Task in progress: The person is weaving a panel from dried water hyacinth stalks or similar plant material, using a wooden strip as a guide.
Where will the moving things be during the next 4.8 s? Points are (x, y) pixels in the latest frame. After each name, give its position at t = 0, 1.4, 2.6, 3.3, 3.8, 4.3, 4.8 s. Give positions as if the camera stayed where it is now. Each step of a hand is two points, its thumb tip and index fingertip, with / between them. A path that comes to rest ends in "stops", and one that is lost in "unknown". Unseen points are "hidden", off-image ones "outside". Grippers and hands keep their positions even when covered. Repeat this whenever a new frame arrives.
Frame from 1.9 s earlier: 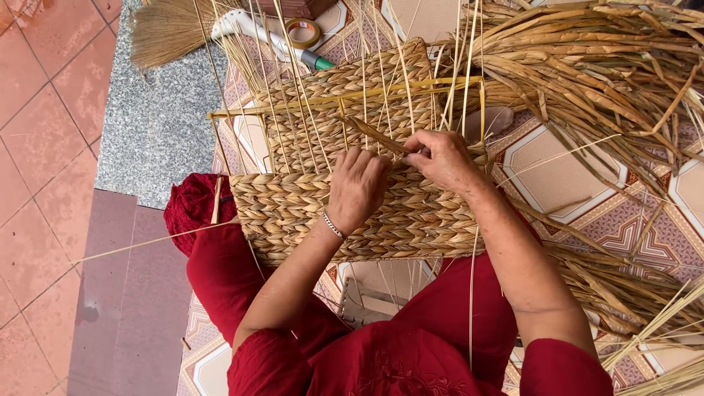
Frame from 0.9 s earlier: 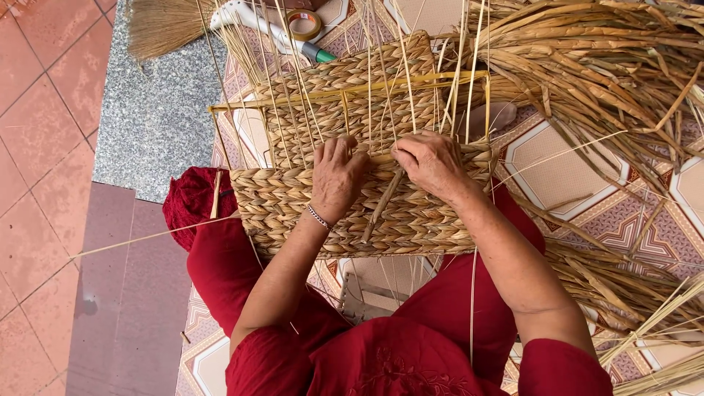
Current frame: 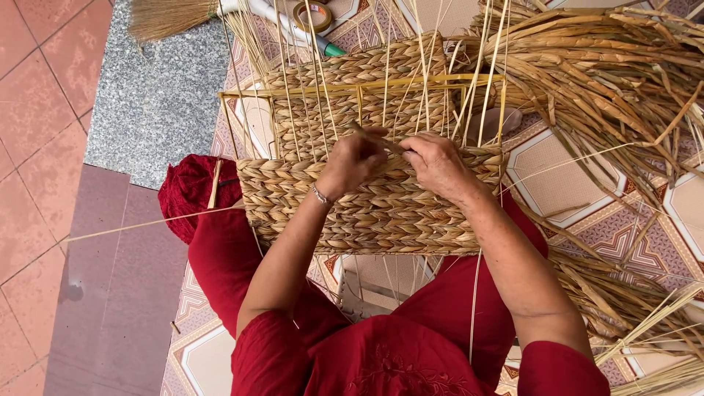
woven water hyacinth basket on yellow frame: (368, 163) (397, 156) (408, 169) (385, 151) (378, 150) stops
long dried hyacinth stalk: hidden hidden (593, 196) (307, 166) (229, 147) (289, 142) (284, 143)
left hand: (383, 154)/(385, 139) (369, 159)/(359, 158) (358, 166)/(355, 156) (154, 138)/(169, 122) (339, 131)/(333, 126) (412, 154)/(405, 147) (383, 174)/(378, 164)
right hand: (403, 156)/(402, 152) (520, 162)/(519, 156) (579, 211)/(589, 207) (433, 146)/(432, 137) (419, 142)/(421, 137) (424, 152)/(426, 151) (413, 137)/(406, 132)

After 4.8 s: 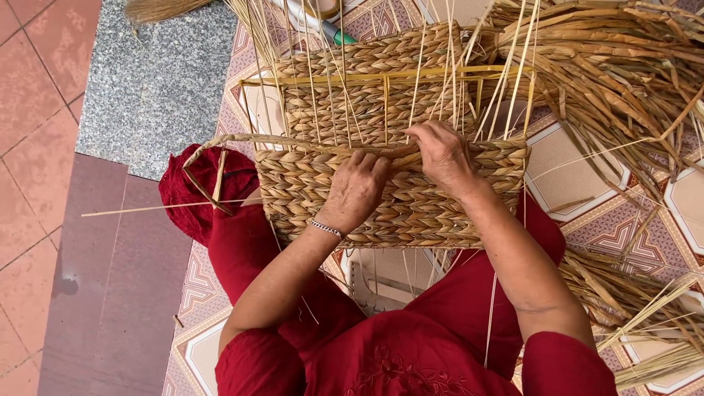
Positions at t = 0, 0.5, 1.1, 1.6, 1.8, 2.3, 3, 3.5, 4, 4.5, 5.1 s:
woven water hyacinth basket on yellow frame: (387, 148) (385, 154) (391, 152) (394, 154) (396, 158) (404, 159) (403, 162) (436, 158) (387, 144) stops
long dried hyacinth stalk: (292, 143) (285, 156) (295, 193) (286, 187) (293, 192) (277, 205) (270, 202) (298, 189) (298, 189) (298, 189) hidden
long dried hyacinth stalk: hidden hidden hidden hidden hidden hidden (572, 253) (522, 206) (120, 230) (294, 153) (302, 205)
left hand: (388, 176)/(383, 165) (394, 139)/(409, 104) (388, 150)/(396, 155) (385, 160)/(375, 155) (380, 153)/(372, 151) (363, 159)/(360, 155) (360, 158)/(360, 154) (462, 174)/(465, 158) (44, 163)/(24, 129) (391, 152)/(386, 141) (397, 173)/(391, 159)
right hand: (418, 138)/(411, 133) (420, 147)/(420, 140) (412, 142)/(415, 139) (407, 147)/(412, 151) (446, 145)/(446, 142) (562, 234)/(559, 233) (549, 227)/(549, 227) (539, 170)/(540, 160) (411, 137)/(413, 122) (411, 157)/(413, 154) (408, 136)/(413, 119)

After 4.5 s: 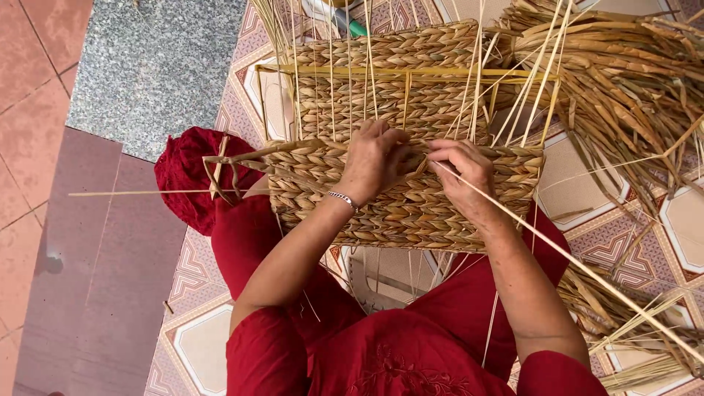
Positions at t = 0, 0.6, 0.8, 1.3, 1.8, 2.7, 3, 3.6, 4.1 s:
long dried hyacinth stalk: (308, 145) (312, 199) (311, 174) (243, 63) (403, 52) (443, 77) (455, 82) (367, 103) (345, 112)
left hand: (408, 151)/(403, 140) (412, 173)/(408, 158) (383, 183)/(383, 170) (374, 140)/(373, 122) (398, 132)/(411, 122) (385, 146)/(380, 126) (364, 143)/(363, 142) (330, 142)/(335, 143) (306, 138)/(314, 140)
right hand: (428, 158)/(431, 156) (425, 136)/(432, 119) (423, 132)/(418, 125) (414, 144)/(415, 138) (421, 125)/(425, 113) (409, 143)/(414, 126) (418, 123)/(434, 104) (410, 136)/(415, 124) (410, 166)/(394, 142)

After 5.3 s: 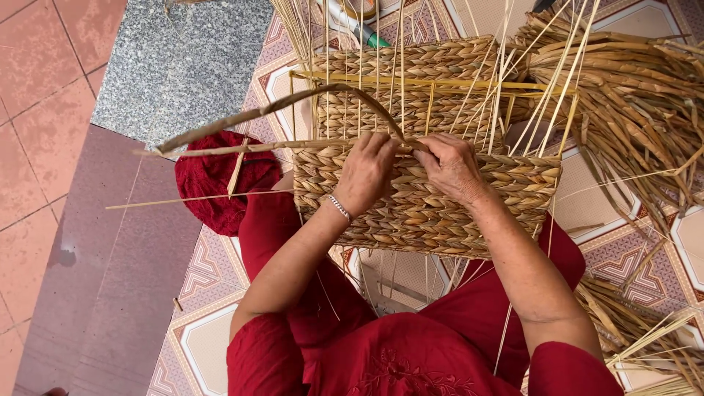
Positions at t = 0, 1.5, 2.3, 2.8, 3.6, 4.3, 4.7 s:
long dried hyacinth stalk: (297, 97) (284, 188) (280, 77) (272, 113) (275, 174) (332, 82) (307, 105)
left hand: (392, 158)/(395, 146) (366, 167)/(361, 163) (368, 158)/(374, 141) (353, 134)/(373, 146) (360, 185)/(355, 157) (377, 146)/(374, 132) (358, 150)/(368, 157)
right hand: (418, 152)/(418, 144) (404, 146)/(409, 151) (400, 153)/(396, 147) (405, 146)/(403, 142) (399, 134)/(398, 124) (393, 148)/(392, 142) (389, 141)/(387, 138)

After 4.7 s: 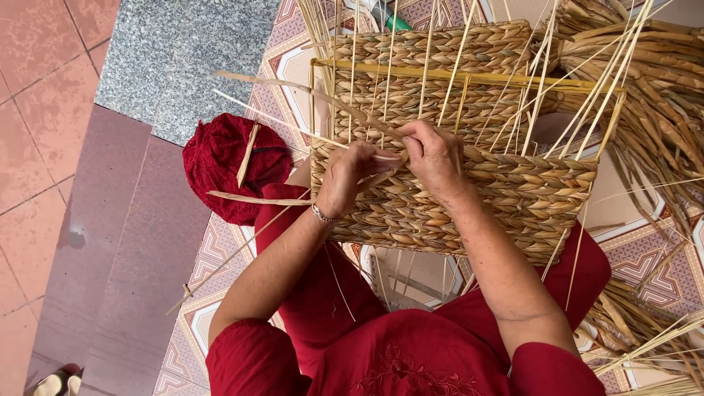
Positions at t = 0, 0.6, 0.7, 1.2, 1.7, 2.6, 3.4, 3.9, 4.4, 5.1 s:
woven water hyacinth basket on yellow frame: (451, 146) (453, 151) (444, 154) (426, 150) (424, 160) (442, 143) (430, 137) stops
long dried hyacinth stalk: (319, 96) (368, 142) (364, 145) (339, 141) (340, 148) (349, 133) hidden hidden hidden hidden
long dried hyacinth stalk: hidden hidden hidden (617, 290) (639, 241) (135, 119) (311, 133) (308, 135) (296, 134) (283, 157)
left hand: (374, 146)/(383, 152) (356, 146)/(335, 137) (344, 145)/(323, 140) (319, 142)/(304, 142) (322, 146)/(304, 139) (16, 167)/outside (394, 145)/(389, 134) (352, 168)/(345, 161) (358, 133)/(362, 119) (360, 142)/(361, 134)
right hand: (406, 135)/(404, 132) (561, 171)/(553, 167) (656, 197)/(650, 193) (594, 246)/(584, 248) (637, 237)/(642, 245) (420, 137)/(416, 128) (405, 148)/(408, 144) (404, 123)/(404, 103) (395, 135)/(389, 128) (384, 136)/(380, 132)

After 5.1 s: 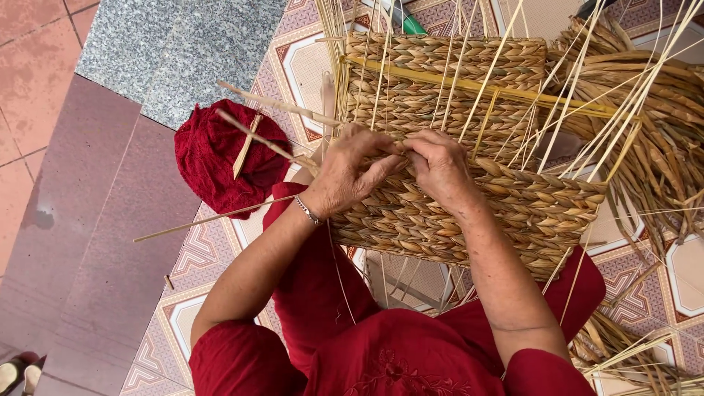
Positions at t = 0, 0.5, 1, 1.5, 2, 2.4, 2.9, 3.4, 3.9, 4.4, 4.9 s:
long dried hyacinth stalk: (303, 162) (290, 153) (282, 146) (302, 128) (304, 121) (294, 135) (286, 128) (301, 137) (294, 178) (330, 168) (247, 164)
left hand: (388, 157)/(388, 148) (349, 159)/(351, 142) (352, 142)/(357, 128) (390, 120)/(386, 110) (351, 140)/(368, 129) (337, 155)/(337, 139) (329, 166)/(317, 158) (370, 136)/(368, 121) (369, 149)/(366, 151) (335, 143)/(327, 139) (329, 147)/(318, 137)
right hand: (407, 151)/(404, 146) (407, 135)/(418, 116) (394, 158)/(391, 147) (404, 146)/(407, 137) (387, 146)/(387, 140) (395, 138)/(398, 142) (391, 131)/(387, 123) (390, 147)/(386, 133) (381, 129)/(383, 132) (382, 125)/(385, 134) (363, 148)/(357, 126)

